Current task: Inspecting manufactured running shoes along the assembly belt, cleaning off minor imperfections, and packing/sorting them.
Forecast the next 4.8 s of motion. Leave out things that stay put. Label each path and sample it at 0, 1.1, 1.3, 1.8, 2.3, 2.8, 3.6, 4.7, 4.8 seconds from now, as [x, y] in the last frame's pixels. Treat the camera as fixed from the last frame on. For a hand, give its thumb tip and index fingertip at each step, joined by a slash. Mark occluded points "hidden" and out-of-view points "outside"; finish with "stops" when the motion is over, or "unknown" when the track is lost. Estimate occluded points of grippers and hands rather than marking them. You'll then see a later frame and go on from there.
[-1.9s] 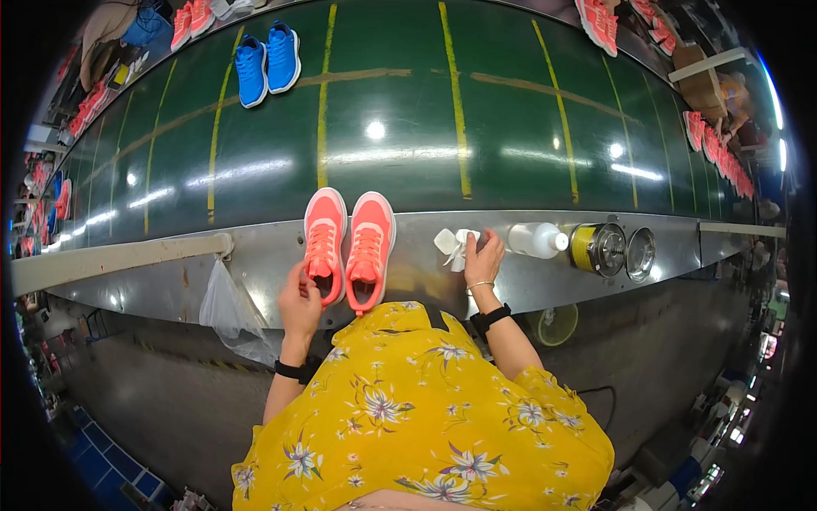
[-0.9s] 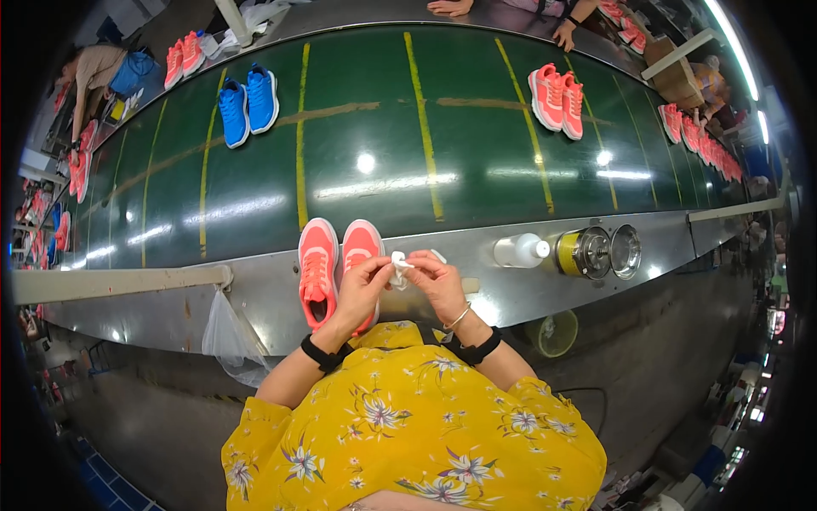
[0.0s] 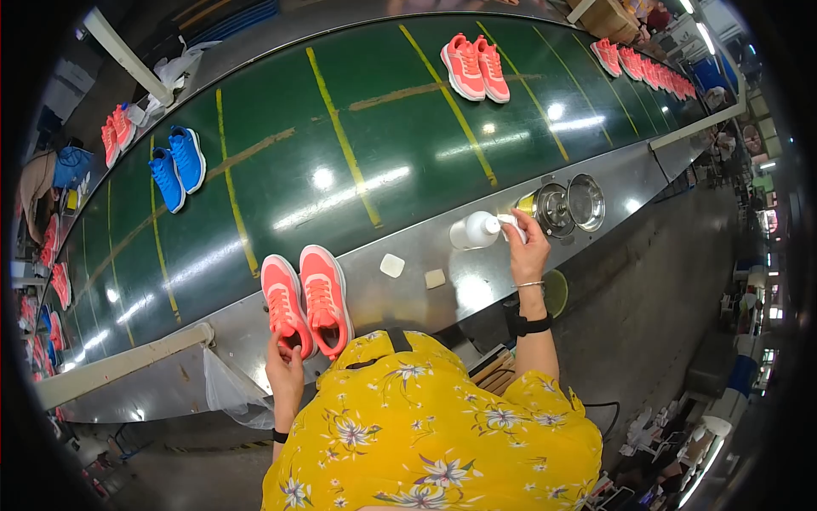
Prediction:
white cleaning cloth: [511, 225] [499, 227] [520, 220] [512, 230] [508, 220] [429, 222] [328, 268] [314, 280] [315, 279]
white plastic bottle: [474, 231] [476, 228] [466, 224] [496, 206] [489, 223] [517, 225] stops
coral running shoe: [286, 304] [286, 289] [297, 294] [318, 293] [317, 295] [318, 297] [317, 305] [315, 315] [316, 314]
coral running shoe: [325, 299] [328, 296] [334, 313] [350, 319] [349, 320] [352, 317] stops
left hand: [299, 350]/[281, 331] [308, 329]/[301, 299] [300, 339]/[302, 309] [320, 337]/[325, 307] [328, 338]/[329, 311] [334, 344]/[334, 311] stops
right hand: [505, 223]/[511, 211] [485, 226]/[503, 216] [502, 213]/[518, 211] [521, 208]/[509, 202] [495, 219]/[510, 210] [434, 218]/[429, 212] [333, 263]/[328, 262] [322, 273]/[318, 272] [322, 275]/[318, 274]

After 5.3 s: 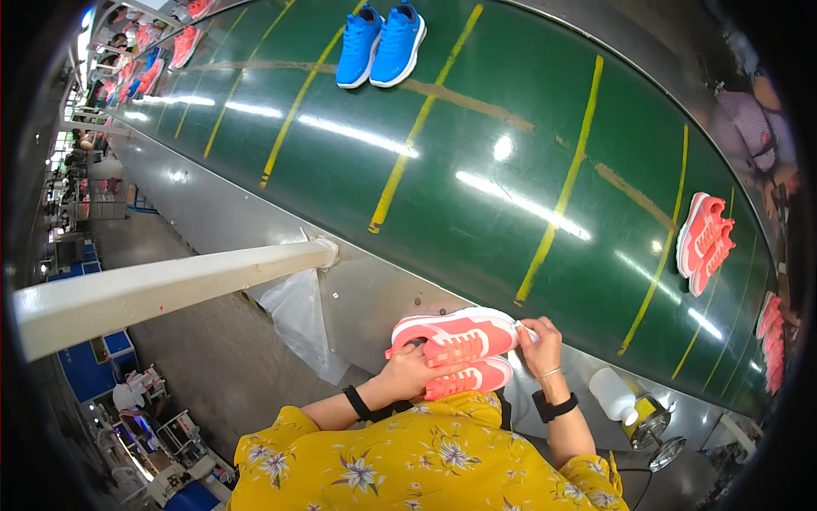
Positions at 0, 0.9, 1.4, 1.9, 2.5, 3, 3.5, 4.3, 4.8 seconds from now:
white cleaning cloth: [523, 331] [518, 350] [524, 339] [512, 327] [517, 330] [524, 325] [530, 320] hidden hidden
coral running shoe: [456, 336] [408, 222] [418, 245] [449, 180] [451, 164] stops
coral running shoe: [467, 378] [447, 257] [462, 290] [494, 219] [493, 195] stops
blue running shoe: [398, 46] [398, 46] [398, 46] [398, 46] [398, 46] [410, 40] [441, 21] [444, 339] [452, 331]
blue running shoe: [359, 47] [359, 47] [359, 47] [359, 47] [359, 47] [355, 57] [368, 26] [491, 332] [503, 331]
left hand: [433, 378]/[467, 365] [416, 271]/[412, 254] [430, 307]/[420, 286] [459, 235]/[460, 209] [422, 56]/[407, 21] [408, 51]/[396, 25] [445, 43]/[440, 3] [444, 387]/[458, 383] [445, 367]/[427, 336]
right hand: [519, 330]/[521, 326] [518, 346]/[520, 343] [522, 334]/[523, 329] [509, 324]/[511, 320] [517, 330]/[519, 326] [523, 323]/[528, 321] [530, 319]/[531, 314] [532, 369]/[538, 361] [517, 346]/[524, 314]

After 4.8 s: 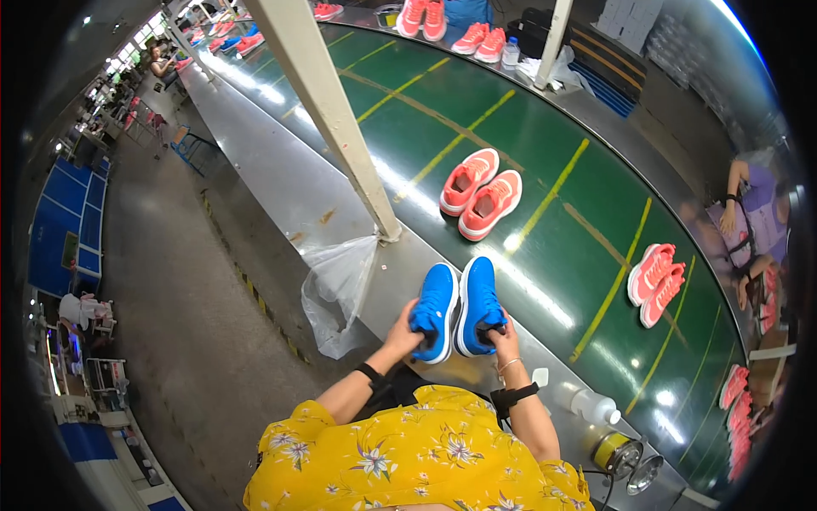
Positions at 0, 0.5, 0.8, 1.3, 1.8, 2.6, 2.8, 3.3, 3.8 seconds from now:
blue running shoe: [434, 312] [451, 315] [460, 317] [469, 317] [467, 325] [478, 341] [486, 349] [480, 358] [481, 377]
blue running shoe: [479, 305] [515, 322] [526, 328] [537, 332] [524, 329] [493, 324] [486, 322] stops
left hand: [422, 331]/[416, 298] [441, 344]/[455, 325] [445, 356]/[462, 333] [455, 357]/[468, 326] [450, 356]/[453, 316] [471, 374]/[474, 329] [481, 382]/[487, 332] [467, 395]/[484, 346] [475, 399]/[489, 368]
right hand: [487, 329]/[496, 306] [518, 351]/[503, 332] [526, 363]/[514, 340] [534, 369]/[528, 346] [522, 364]/[527, 339] [511, 354]/[507, 346] [550, 347]/[550, 339] [525, 382]/[528, 372] [522, 384]/[527, 376]

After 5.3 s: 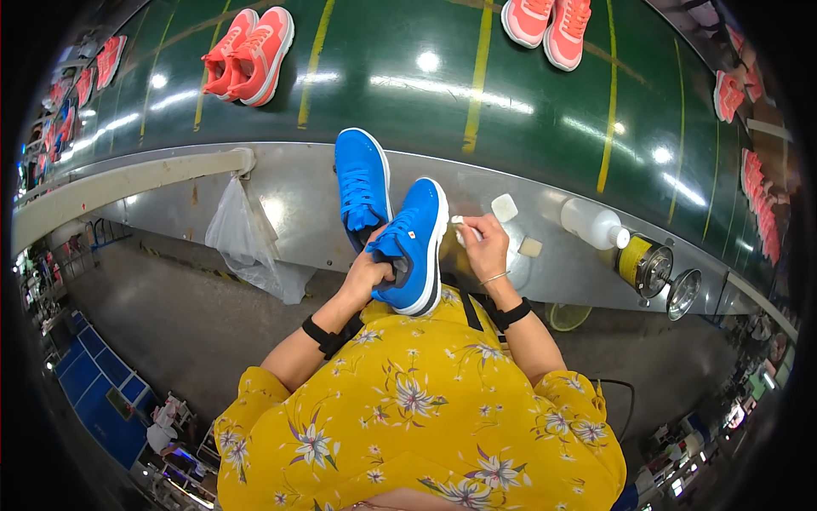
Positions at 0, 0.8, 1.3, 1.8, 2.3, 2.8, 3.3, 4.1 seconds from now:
blue running shoe: [414, 247] [419, 234] [414, 234] [312, 206] [299, 206] [313, 203] [321, 144] [336, 46]
blue running shoe: [363, 183] [363, 183] [363, 183] [363, 183] [363, 183] [363, 183] [372, 143] [423, 18]
small red and white sticker: [412, 234] [418, 265] [435, 246] [601, 264] hidden hidden hidden hidden
left hand: [388, 273]/[394, 221] [400, 272]/[390, 215] [397, 279]/[391, 218] [306, 257]/[309, 248] [301, 240]/[280, 208] [349, 281]/[358, 248] [376, 206]/[360, 183] [460, 31]/outside
right hand: [460, 227]/[463, 222] [435, 271]/[425, 264] [438, 247]/[437, 239] [593, 263]/[598, 261] [640, 282]/[644, 281] [620, 281]/[622, 281] [503, 232]/[505, 228] [505, 217]/[507, 215]

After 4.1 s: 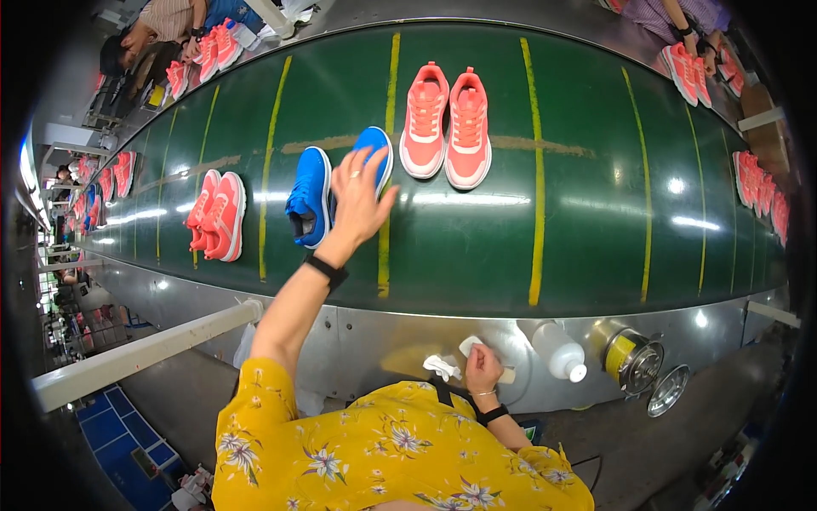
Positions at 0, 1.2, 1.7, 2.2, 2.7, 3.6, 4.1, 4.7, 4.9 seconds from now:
white cleaning cloth: [443, 367] [443, 367] [451, 364] [459, 356] [427, 321] [380, 307] [416, 308] [466, 340] [436, 373]
blue running shoe: [371, 160] [334, 203] stops
coral running shoe: [468, 129] [377, 315] [361, 351] [359, 356] [364, 350] stops
coral running shoe: [425, 121] [397, 356] [398, 376] stops
left hand: [392, 189]/[384, 149] [345, 330]/[353, 317] [343, 398]/[340, 388] [385, 384]/[373, 368] [375, 363]/[358, 339] [379, 359]/[361, 337] [378, 361]/[361, 340] [372, 412]/[371, 409] [406, 410]/[410, 402]
right hand: [474, 348]/[475, 347] [478, 342]/[480, 340] [458, 363]/[462, 353] [463, 360]/[461, 352] [429, 323]/[428, 315] [385, 305]/[384, 299] [419, 304]/[417, 299] [469, 335]/[467, 328] [440, 372]/[438, 364]

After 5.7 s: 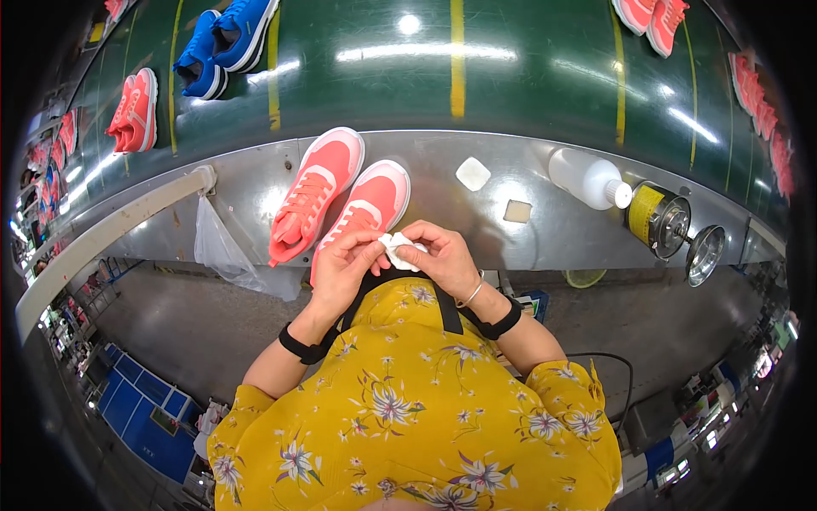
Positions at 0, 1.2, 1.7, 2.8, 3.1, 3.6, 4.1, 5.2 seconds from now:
white cleaning cloth: [401, 250] [592, 204] [624, 190] [642, 194] [629, 186] [656, 189] [622, 198] [495, 134]
white plastic bottle: [588, 178] [588, 178] [588, 178] [587, 169] [622, 141] [598, 154] [578, 182] [588, 194]
coral running shoe: [315, 193] [321, 189] [320, 182] [329, 171] stops
left hand: [378, 246]/[384, 236] [300, 255]/[297, 252] [276, 218]/[287, 212] [304, 191]/[295, 186] [307, 195]/[298, 186] [310, 194]/[298, 185] [307, 189]/[298, 182] [304, 183]/[296, 179]
right hand: [399, 252]/[396, 244] [588, 208]/[595, 200] [632, 197]/[639, 184] [632, 180]/[645, 188] [651, 175]/[642, 161] [651, 177]/[653, 176] [607, 187]/[630, 186] [506, 137]/[504, 126]

